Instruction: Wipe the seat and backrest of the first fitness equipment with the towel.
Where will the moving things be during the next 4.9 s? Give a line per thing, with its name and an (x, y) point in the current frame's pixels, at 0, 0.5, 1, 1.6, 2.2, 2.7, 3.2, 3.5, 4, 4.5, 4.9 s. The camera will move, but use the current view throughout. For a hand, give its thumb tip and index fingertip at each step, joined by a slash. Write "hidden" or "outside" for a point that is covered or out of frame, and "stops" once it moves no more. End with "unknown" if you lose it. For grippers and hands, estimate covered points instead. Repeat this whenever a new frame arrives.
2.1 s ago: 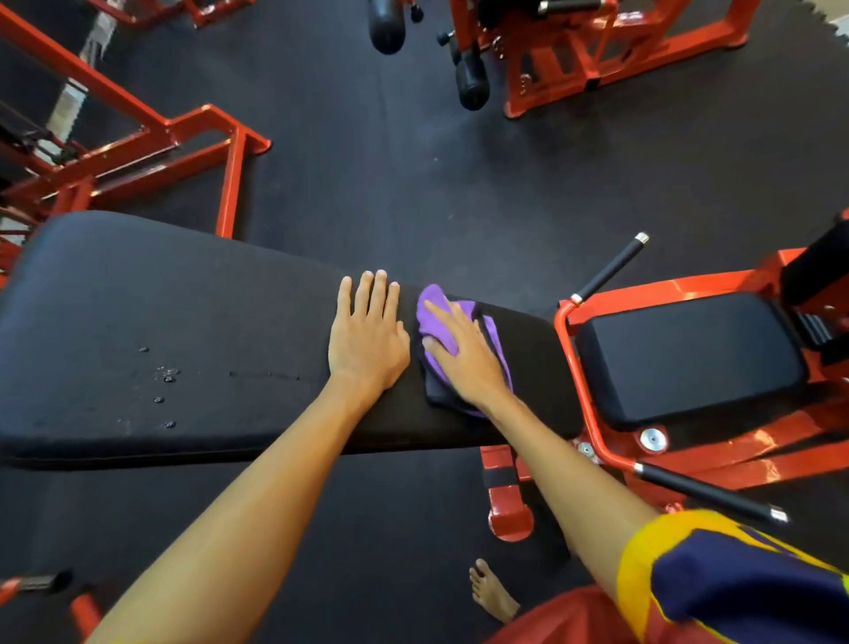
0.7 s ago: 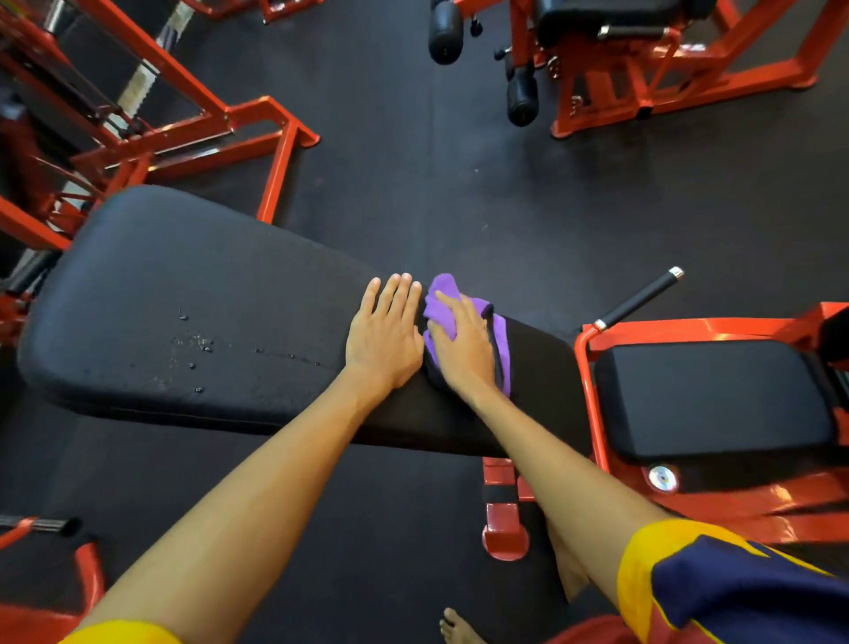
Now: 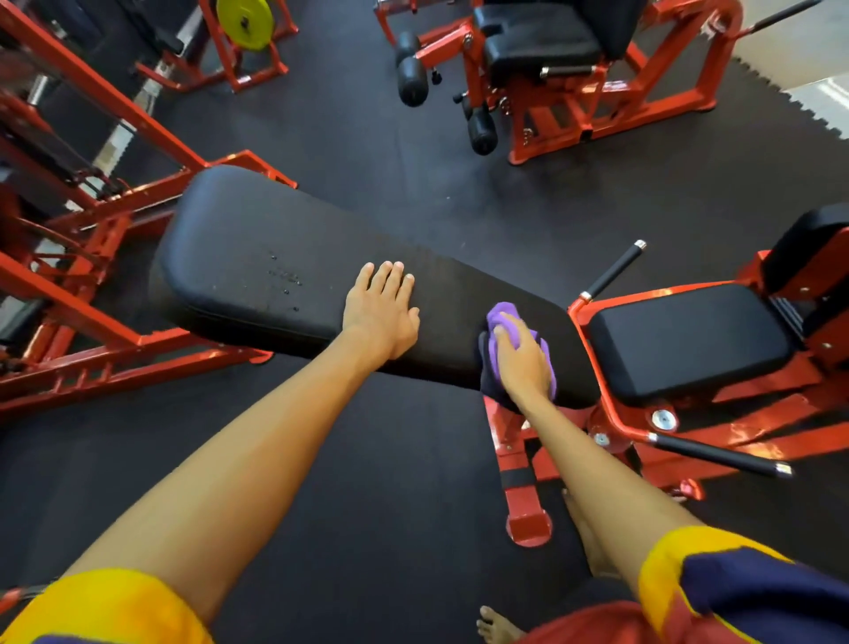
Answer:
purple and black towel: (512, 352) (486, 361) (458, 346) (460, 335) (442, 286) (452, 270) (439, 261) (412, 246) (391, 234) (386, 250) (367, 280)
left hand: (414, 303)/(405, 266) (384, 309)/(377, 269) (355, 296)/(346, 256) (356, 289)/(349, 250) (361, 258)/(352, 224) (362, 240)/(352, 207) (363, 239)/(351, 203) (360, 238)/(347, 202) (360, 240)/(344, 203) (327, 248)/(311, 209) (300, 256)/(286, 215)
right hand: (506, 331)/(494, 329) (493, 342)/(488, 335) (458, 320)/(456, 314) (439, 300)/(432, 301) (419, 256)/(417, 261) (422, 236)/(424, 242) (413, 222)/(409, 230) (390, 216)/(383, 219) (377, 219)/(371, 200) (361, 250)/(365, 204) (339, 275)/(334, 237)

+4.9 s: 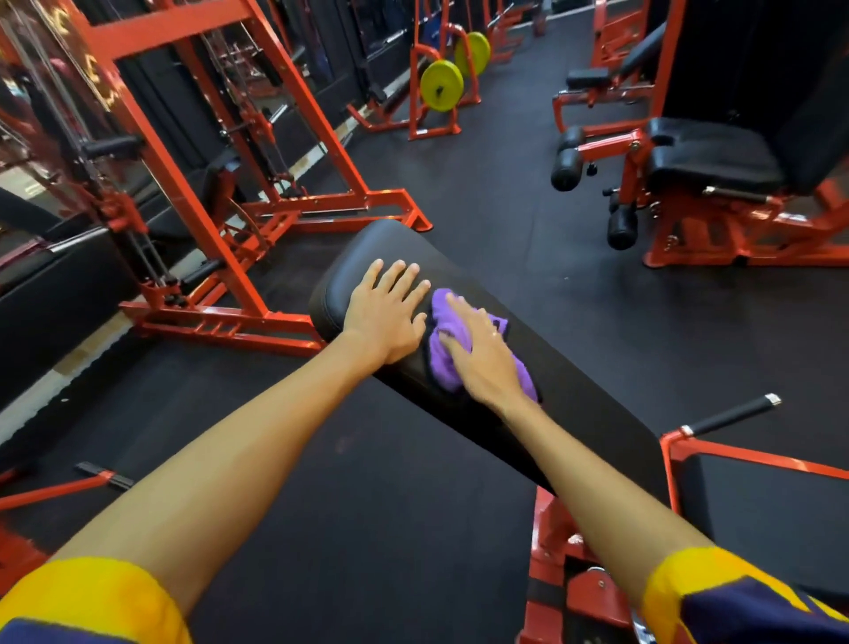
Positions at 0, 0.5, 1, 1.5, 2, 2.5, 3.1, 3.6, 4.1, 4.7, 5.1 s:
purple and black towel: (470, 345) (442, 374) (429, 386) (425, 385) (410, 358) (454, 340) (436, 292) (454, 272) (459, 276) (430, 252) (391, 249)
left hand: (424, 308)/(425, 272) (407, 310)/(412, 277) (382, 311)/(385, 287) (362, 299)/(372, 275) (345, 284)/(351, 255) (344, 284)/(349, 253) (353, 268)/(352, 237) (363, 258)/(355, 228) (361, 257)/(354, 228) (344, 266)/(332, 252) (331, 286)/(322, 276)
right hand: (448, 333)/(455, 300) (415, 360)/(430, 323) (398, 397)/(429, 343) (403, 400)/(420, 342) (386, 325)/(412, 301) (442, 325)/(437, 321) (412, 282)/(404, 250) (429, 233)/(428, 232) (431, 233)/(425, 239) (400, 210)/(393, 216) (354, 235)/(348, 237)

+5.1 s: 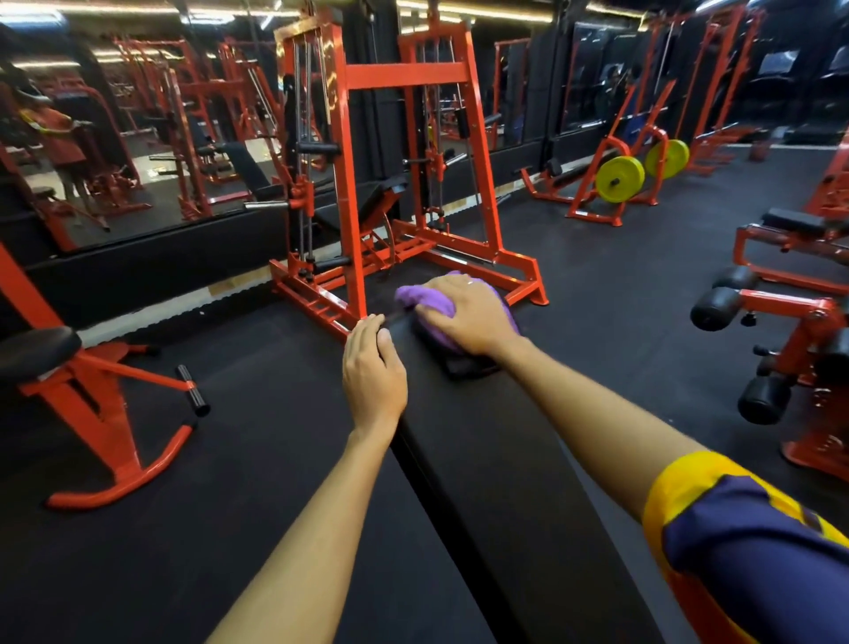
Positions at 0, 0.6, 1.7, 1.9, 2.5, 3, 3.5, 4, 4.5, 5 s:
purple and black towel: (452, 323) (450, 318) (423, 332) (429, 337) (402, 352) (390, 360) (423, 473) outside outside hidden
left hand: (379, 334)/(379, 321) (371, 340)/(372, 323) (372, 361)/(359, 335) (368, 355)/(365, 329) (318, 362)/(339, 345) (304, 371)/(329, 351) (346, 423)/(379, 430) (490, 595)/(508, 595) outside unknown
right hand: (423, 299)/(420, 296) (421, 283)/(424, 296) (392, 316)/(389, 318) (414, 333)/(403, 317) (356, 358)/(365, 340) (344, 365)/(351, 330) (401, 470)/(395, 441) outside/(534, 589) outside unknown

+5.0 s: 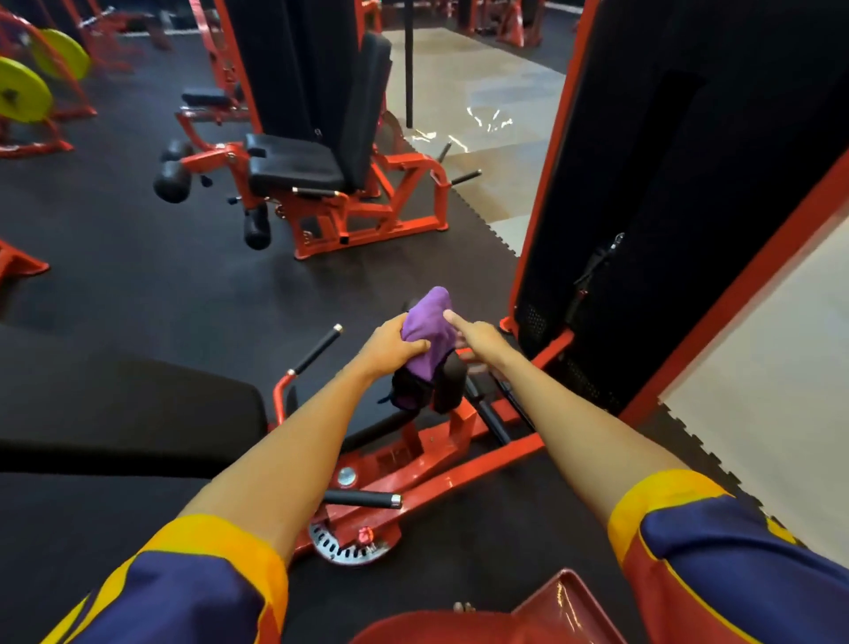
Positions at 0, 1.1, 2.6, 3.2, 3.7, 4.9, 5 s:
purple and black towel: (426, 343) (450, 359) (433, 360) (458, 368) (469, 358) (435, 362) (434, 363)
left hand: (425, 348)/(423, 330) (425, 359)/(421, 347) (442, 375)/(425, 363) (440, 354)/(429, 358) (438, 349)/(429, 362) (423, 348)/(409, 350) (422, 349)/(410, 351)
right hand: (440, 314)/(450, 342) (444, 356)/(450, 344) (424, 352)/(423, 364) (456, 359)/(453, 374) (477, 349)/(469, 361) (429, 351)/(423, 363) (429, 351)/(423, 364)

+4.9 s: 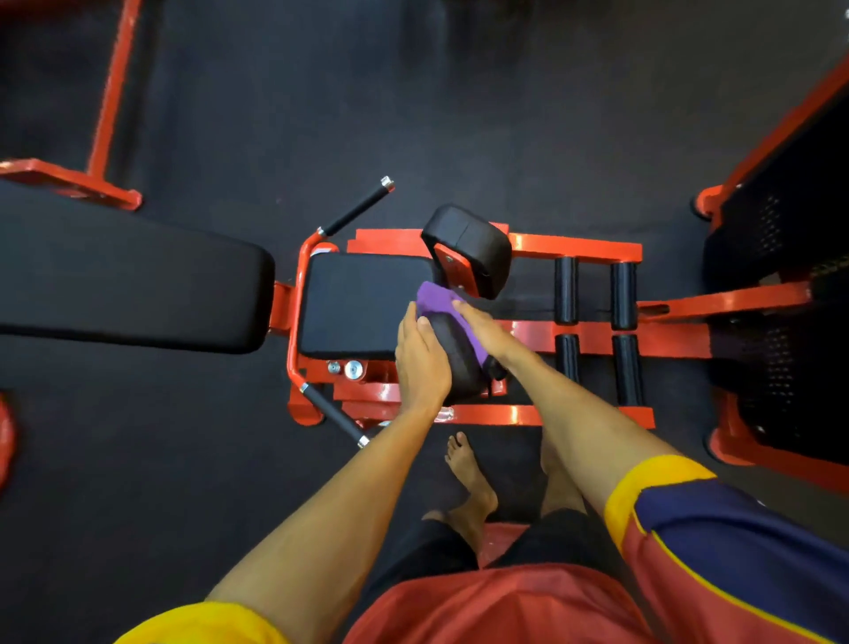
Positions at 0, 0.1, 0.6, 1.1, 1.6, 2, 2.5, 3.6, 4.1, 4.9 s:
purple and black towel: (458, 321) (456, 323) (454, 323) (516, 347) (542, 256) (477, 241) (470, 238) (459, 215) (490, 225) (484, 230)
left hand: (417, 320)/(409, 304) (415, 322)/(409, 307) (413, 326)/(406, 312) (413, 322)/(415, 314) (438, 254)/(427, 247) (444, 251)/(420, 235) (443, 248)/(421, 235) (440, 224)/(439, 221) (441, 223)/(430, 221) (437, 217)/(430, 213)
right hand: (451, 306)/(444, 311) (451, 304)/(442, 314) (455, 315)/(449, 309) (520, 327)/(515, 320) (552, 241)/(545, 232) (470, 255)/(468, 223) (475, 246)/(458, 220) (448, 189)/(439, 218) (495, 206)/(480, 227) (476, 220)/(471, 222)

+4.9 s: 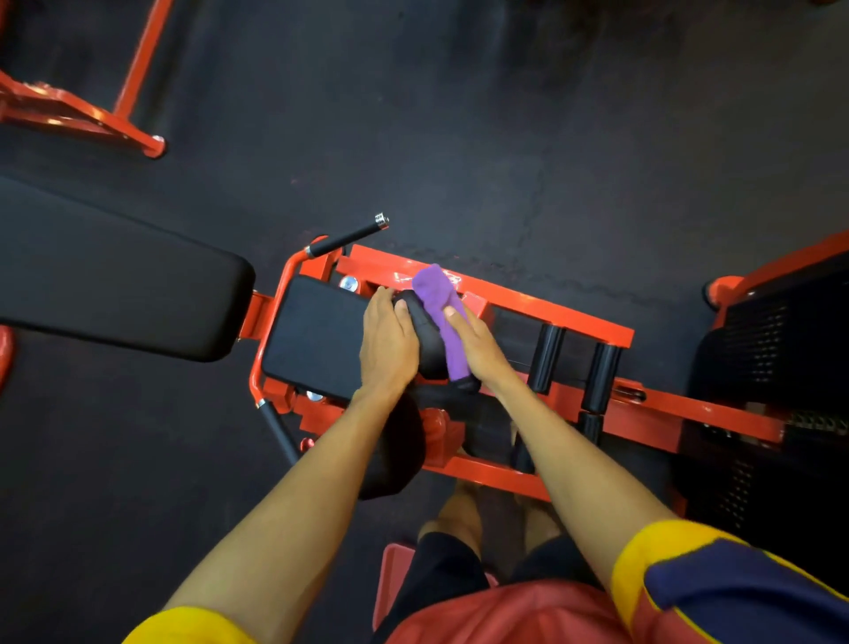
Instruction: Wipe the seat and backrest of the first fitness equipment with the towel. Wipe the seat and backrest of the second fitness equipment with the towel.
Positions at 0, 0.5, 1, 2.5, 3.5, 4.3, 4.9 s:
purple and black towel: (446, 321) (435, 308) (425, 296) (63, 491) outside outside outside
left hand: (396, 304)/(395, 291) (385, 306)/(368, 290) (387, 301)/(378, 288) (41, 509)/(37, 472) outside outside outside

